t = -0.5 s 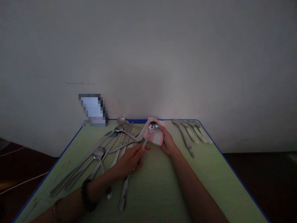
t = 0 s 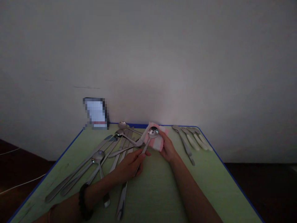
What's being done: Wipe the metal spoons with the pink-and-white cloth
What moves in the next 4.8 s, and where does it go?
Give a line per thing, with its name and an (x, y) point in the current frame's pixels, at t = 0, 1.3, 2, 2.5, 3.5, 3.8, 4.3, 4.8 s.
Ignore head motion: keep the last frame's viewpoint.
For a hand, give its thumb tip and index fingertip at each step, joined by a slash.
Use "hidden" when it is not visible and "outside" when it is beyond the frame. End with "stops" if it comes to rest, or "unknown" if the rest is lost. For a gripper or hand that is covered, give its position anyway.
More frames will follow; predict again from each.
right hand: (157, 129)/(153, 127) (156, 129)/(153, 128) (157, 130)/(153, 129) (156, 129)/(152, 129) (166, 127)/(152, 130) (165, 127)/(151, 131) (156, 132)/(154, 127) (151, 136)/(150, 133)

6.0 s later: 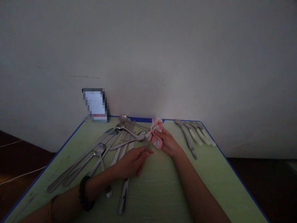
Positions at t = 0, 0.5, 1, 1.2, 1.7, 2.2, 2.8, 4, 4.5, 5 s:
left hand: (149, 152)/(154, 154) (149, 152)/(153, 154) (149, 152)/(153, 154) (149, 152)/(153, 154) (150, 153)/(153, 157) (149, 152)/(153, 155) (150, 153)/(149, 163) (149, 152)/(143, 163) (149, 156)/(140, 167) (150, 154)/(141, 166)
right hand: (154, 131)/(153, 127) (154, 131)/(153, 127) (154, 130)/(152, 126) (155, 128)/(153, 125) (157, 126)/(151, 129) (160, 123)/(154, 125) (160, 124)/(155, 125) (153, 128)/(149, 132) (161, 121)/(158, 123) (155, 127)/(152, 130)

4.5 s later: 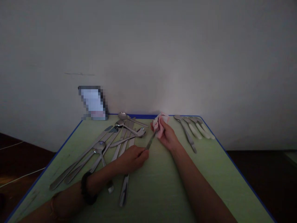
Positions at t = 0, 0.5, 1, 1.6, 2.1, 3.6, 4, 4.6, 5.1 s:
pink-and-white cloth: (160, 125) (154, 129) (158, 126) (155, 128) (157, 126) (157, 127) stops
left hand: (149, 151)/(141, 162) (149, 149)/(141, 162) (149, 150)/(141, 162) (149, 150)/(141, 162) (149, 151)/(141, 162) (147, 149)/(153, 146) stops
right hand: (160, 117)/(157, 119) (154, 122)/(151, 126) (158, 119)/(155, 120) (156, 120)/(153, 122) (157, 119)/(154, 120) (156, 121)/(154, 120) (155, 122)/(152, 122) stops

